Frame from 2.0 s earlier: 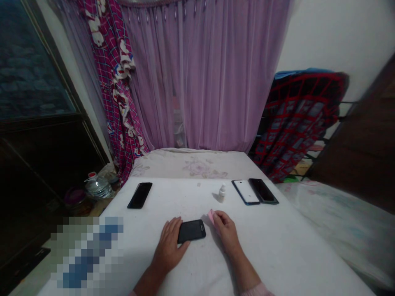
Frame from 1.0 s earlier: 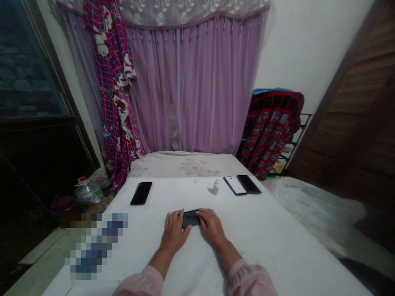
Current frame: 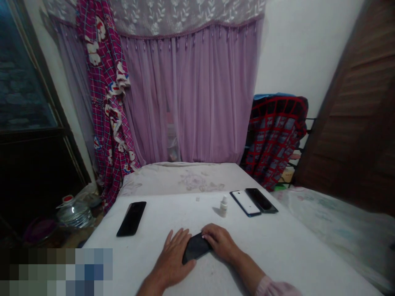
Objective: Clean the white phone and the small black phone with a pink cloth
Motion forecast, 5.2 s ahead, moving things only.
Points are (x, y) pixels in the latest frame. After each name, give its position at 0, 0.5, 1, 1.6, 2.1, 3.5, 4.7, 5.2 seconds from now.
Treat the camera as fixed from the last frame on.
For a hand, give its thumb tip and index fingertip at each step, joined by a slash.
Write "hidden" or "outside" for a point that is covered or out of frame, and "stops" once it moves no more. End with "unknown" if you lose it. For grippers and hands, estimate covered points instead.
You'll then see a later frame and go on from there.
small pink cloth: (204, 236) hidden hidden (209, 236) (204, 232) (204, 232) (199, 244) (196, 233)
left hand: (192, 261)/(193, 236) (193, 254)/(193, 234) (194, 253)/(194, 233) (194, 253)/(193, 233) (195, 253)/(194, 232) (189, 258)/(187, 237) (191, 254)/(189, 234) (190, 256)/(186, 232)
right hand: (206, 235)/(201, 238) (210, 239)/(208, 244) (206, 230)/(203, 233) (209, 244)/(208, 247) (206, 231)/(203, 232) (206, 233)/(204, 235) (199, 245)/(199, 248) (196, 231)/(193, 233)

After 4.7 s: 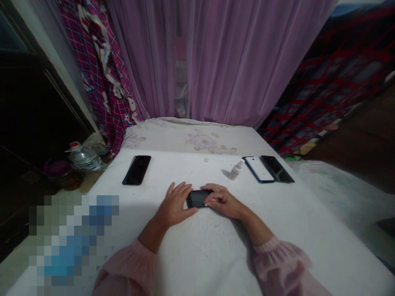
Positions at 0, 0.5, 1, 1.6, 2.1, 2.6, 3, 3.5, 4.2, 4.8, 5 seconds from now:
small pink cloth: (206, 202) (202, 191) (194, 190) (193, 203) (211, 204) (220, 199) (213, 191) (193, 191) (209, 203) (218, 187) (221, 184)
right hand: (206, 203)/(204, 205) (203, 190)/(199, 191) (196, 189)/(194, 190) (193, 202)/(191, 204) (211, 205)/(209, 205) (220, 201)/(219, 201) (212, 190)/(211, 192) (195, 190)/(191, 190) (210, 203)/(207, 205) (217, 188)/(216, 190) (219, 182)/(217, 183)

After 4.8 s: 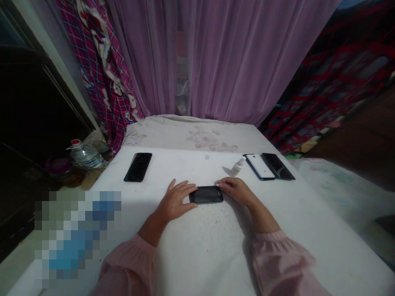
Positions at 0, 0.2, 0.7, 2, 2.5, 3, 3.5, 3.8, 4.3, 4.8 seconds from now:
small black phone: (206, 194) (206, 191) (203, 186) (204, 185) (206, 184) (205, 184) (202, 183) (206, 182) (196, 189) (201, 188)
small pink cloth: (218, 183) (221, 181) (213, 176) (196, 189) (220, 179) (219, 178) (216, 182) (223, 176) (200, 189) (207, 186)
left hand: (196, 205)/(197, 189) (195, 196)/(197, 190) (194, 191)/(194, 188) (194, 194)/(196, 191) (195, 193)/(197, 189) (195, 194)/(198, 190) (190, 188)/(193, 185) (195, 193)/(199, 189) stops
right hand: (218, 185)/(217, 187) (220, 179)/(217, 180) (213, 177)/(209, 175) (199, 192)/(193, 186) (220, 179)/(216, 177) (219, 179)/(215, 177) (215, 179)/(212, 177) (223, 172)/(218, 171) (201, 188)/(193, 184) (209, 186)/(202, 182)

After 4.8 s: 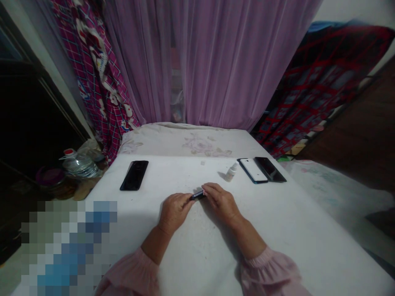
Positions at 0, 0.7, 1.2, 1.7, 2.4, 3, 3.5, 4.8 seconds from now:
small black phone: (197, 194) (202, 193) (202, 193) (203, 191) (196, 191) (197, 201) (202, 211) (198, 209)
small pink cloth: (204, 192) (213, 185) (211, 186) (217, 184) (207, 185) (199, 186) (209, 193) (206, 194)
left hand: (192, 199)/(194, 198) (192, 199)/(194, 199) (193, 199)/(194, 198) (190, 198)/(193, 193) (189, 196)/(190, 197) (193, 198)/(196, 190) (198, 202)/(200, 197) (190, 217)/(192, 200)
right hand: (206, 192)/(199, 188) (217, 189)/(210, 181) (214, 190)/(207, 182) (217, 185)/(211, 178) (209, 192)/(201, 185) (201, 185)/(198, 183) (213, 191)/(208, 188) (213, 201)/(203, 189)

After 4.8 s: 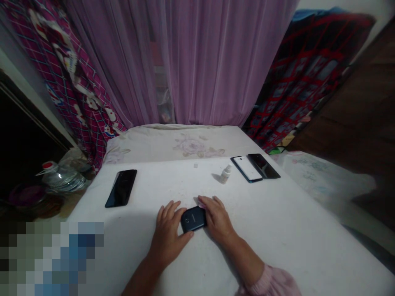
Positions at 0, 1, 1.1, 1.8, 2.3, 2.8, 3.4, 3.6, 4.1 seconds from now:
small pink cloth: (201, 202) (188, 214) (188, 214) (207, 206) (193, 211) (191, 211) (200, 215) (197, 224) (197, 227)
right hand: (208, 209)/(197, 197) (190, 215)/(187, 207) (193, 214)/(189, 208) (211, 208)/(208, 203) (195, 211)/(194, 211) (193, 212)/(192, 212) (203, 216)/(200, 215) (200, 224)/(197, 221) (200, 227)/(196, 225)

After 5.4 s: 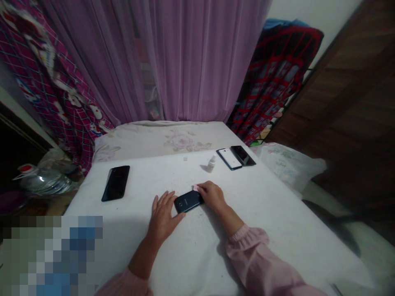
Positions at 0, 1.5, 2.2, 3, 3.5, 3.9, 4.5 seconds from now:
small black phone: (188, 201) (185, 199) (183, 205) (185, 200) (182, 207) (190, 202) (190, 203)
small pink cloth: (196, 188) (177, 211) (182, 202) (180, 209) (179, 203) (204, 193) (199, 195)
right hand: (200, 188)/(196, 186) (179, 210)/(176, 213) (185, 201)/(181, 201) (181, 208)/(178, 210) (182, 203)/(178, 202) (205, 192)/(202, 195) (201, 195)/(196, 193)

